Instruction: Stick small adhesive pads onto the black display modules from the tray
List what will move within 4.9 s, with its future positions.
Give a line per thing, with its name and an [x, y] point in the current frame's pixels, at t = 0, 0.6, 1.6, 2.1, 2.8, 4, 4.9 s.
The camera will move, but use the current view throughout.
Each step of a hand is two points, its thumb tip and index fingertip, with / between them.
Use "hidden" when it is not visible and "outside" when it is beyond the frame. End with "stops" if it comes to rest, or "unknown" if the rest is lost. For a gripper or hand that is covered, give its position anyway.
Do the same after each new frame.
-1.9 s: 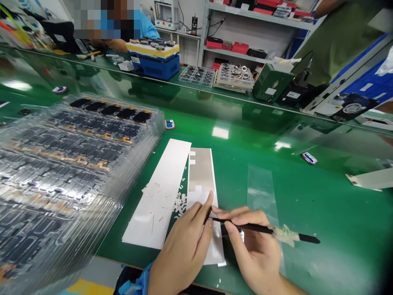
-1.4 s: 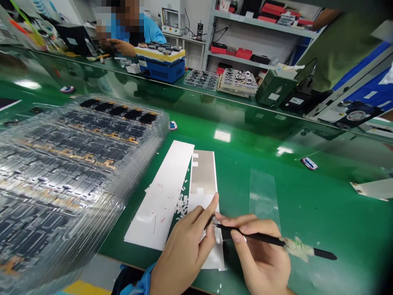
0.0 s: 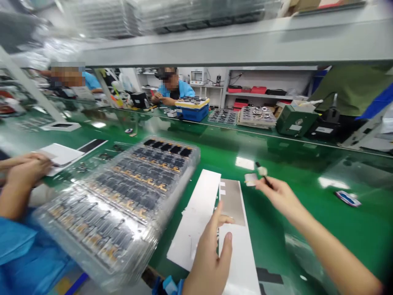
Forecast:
black tweezers wrapped with tape: [265, 178] [254, 227] [247, 226] [276, 280] [250, 286] [260, 255] [254, 256]
black display module: [251, 179] [261, 174] stops
black display module: [149, 143] [149, 143] [188, 198] [235, 264] [225, 253] [229, 257] [227, 257]
left hand: [226, 232]/[226, 204] [218, 275]/[228, 273] [170, 138]/[166, 134] [235, 266]/[243, 271] [229, 253]/[236, 254] [233, 258]/[234, 257] [228, 255]/[231, 257]
right hand: [255, 182]/[256, 193] [248, 221]/[253, 231] [247, 219]/[251, 232] [252, 257]/[250, 254] [243, 257]/[234, 247] [237, 253]/[239, 264] [235, 255]/[235, 263]

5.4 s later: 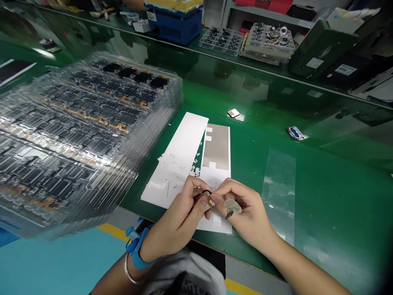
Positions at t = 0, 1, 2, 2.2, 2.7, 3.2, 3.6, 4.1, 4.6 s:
black tweezers wrapped with tape: [232, 207] [266, 160] [297, 168] [295, 193] [286, 192] [284, 191] [286, 192] [285, 191] [290, 189]
black display module: [204, 197] [222, 185] [218, 177] [215, 187] [218, 188] [217, 188] [217, 187] [217, 188] [213, 189]
grey square adhesive pad: hidden hidden [233, 172] [225, 182] [221, 188] [220, 188] [220, 188] [220, 189] [216, 189]
left hand: [205, 194]/[209, 196] [221, 188]/[227, 184] [222, 179]/[226, 180] [213, 175]/[219, 178] [215, 180]/[223, 183] [214, 178]/[222, 182] [215, 179]/[222, 184] [215, 178]/[222, 183] [216, 182]/[213, 188]
right hand: [211, 199]/[213, 206] [247, 157]/[244, 161] [268, 166]/[272, 166] [260, 185]/[266, 188] [253, 185]/[260, 186] [251, 185]/[258, 187] [253, 186]/[259, 187] [252, 184]/[257, 185] [259, 183]/[264, 183]

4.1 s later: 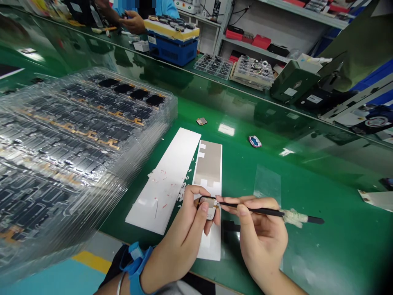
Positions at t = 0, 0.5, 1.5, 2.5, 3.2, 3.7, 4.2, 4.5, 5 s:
black tweezers wrapped with tape: [271, 212] [275, 210] [275, 242] [308, 242] [302, 246] [295, 241] [289, 237] [286, 235] [286, 234]
black display module: [208, 208] [204, 209] [226, 232] [212, 219] [212, 221] [215, 215] [216, 212] stops
left hand: [206, 198]/[212, 203] [207, 201]/[204, 207] [227, 231]/[229, 235] [223, 221]/[227, 229] [222, 219]/[234, 204] [219, 217]/[230, 188] [220, 218]/[228, 185] [221, 216]/[227, 185] [217, 215]/[225, 183]
right hand: [241, 205]/[246, 206] [247, 203]/[252, 204] [248, 242]/[250, 239] [256, 228]/[269, 233] [254, 230]/[265, 236] [252, 228]/[263, 234] [245, 224]/[254, 228] [245, 222]/[253, 226] [243, 222]/[252, 226]

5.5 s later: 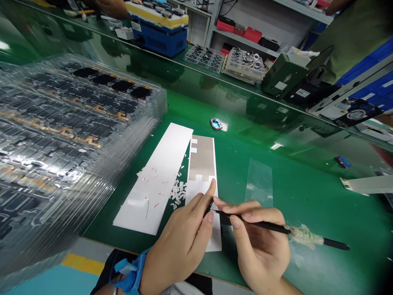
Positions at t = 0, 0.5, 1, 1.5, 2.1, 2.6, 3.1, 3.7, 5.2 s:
black tweezers wrapped with tape: [279, 229] [277, 230] [280, 230] [276, 214] [239, 219] [270, 130] [233, 153] [228, 153] [211, 234]
black display module: [208, 207] [208, 207] [208, 207] [207, 214] [207, 233] [257, 129] [252, 124] stops
black display module: [87, 72] [87, 72] [87, 72] [87, 72] [87, 72] [87, 72] [87, 72] [87, 72] [183, 210]
left hand: [211, 212]/[220, 179] [212, 212]/[218, 179] [212, 212]/[218, 179] [212, 211]/[222, 182] [209, 206]/[216, 179] [204, 199]/[207, 176] [127, 276]/[171, 241] [95, 73]/[88, 63] [188, 208]/[191, 213]
right hand: [236, 217]/[245, 221] [232, 217]/[240, 221] [236, 218]/[244, 221] [246, 208]/[254, 209] [213, 211]/[214, 202] [247, 130]/[248, 130] [235, 148]/[234, 149] [231, 149]/[229, 151] [202, 207]/[196, 201]

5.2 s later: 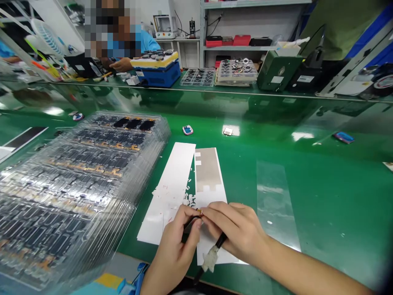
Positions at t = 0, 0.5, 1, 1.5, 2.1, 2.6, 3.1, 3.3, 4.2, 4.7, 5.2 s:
black tweezers wrapped with tape: [219, 243] [218, 242] [224, 223] [228, 223] [224, 224] [222, 236] [219, 228] [218, 226] [241, 173] [238, 173] [258, 197]
black display module: [192, 221] [193, 221] [188, 215] [192, 220] [194, 221] [193, 223] [193, 220] [193, 220] [213, 210] [213, 211] [198, 212]
grey square adhesive pad: hidden hidden hidden hidden hidden hidden hidden hidden [212, 187] [211, 187] [210, 206]
left hand: [197, 219]/[201, 224] [197, 221]/[200, 224] [190, 215]/[194, 217] [195, 221]/[197, 220] [195, 218]/[199, 221] [195, 223]/[199, 226] [195, 219]/[198, 221] [198, 219]/[197, 220] [216, 212]/[223, 200] [215, 212]/[222, 203] [202, 204]/[204, 208]
right hand: [207, 216]/[201, 212] [211, 215]/[202, 212] [214, 206]/[210, 211] [207, 214]/[205, 221] [203, 219]/[204, 224] [201, 221]/[206, 227] [200, 218]/[207, 225] [200, 219]/[209, 225] [222, 177]/[228, 179] [220, 175]/[227, 178] [235, 196]/[242, 198]

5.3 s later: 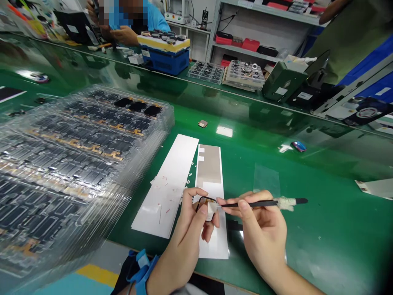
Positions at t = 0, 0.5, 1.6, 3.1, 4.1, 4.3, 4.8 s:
black tweezers wrapped with tape: [264, 203] [263, 208] [263, 211] [250, 162] [273, 231] [271, 228] [299, 239]
black display module: [207, 209] [207, 212] [205, 211] [217, 170] [237, 268] [237, 270] [222, 234]
left hand: [204, 201]/[208, 202] [205, 202]/[212, 207] [207, 203]/[208, 211] [205, 192]/[199, 174] [222, 261]/[230, 274] [220, 262]/[229, 275] [221, 236]/[222, 245]
right hand: [238, 199]/[244, 203] [237, 204]/[242, 206] [236, 205]/[240, 209] [220, 170]/[224, 172] [252, 231]/[251, 230] [250, 230]/[249, 231] [276, 232]/[282, 232]

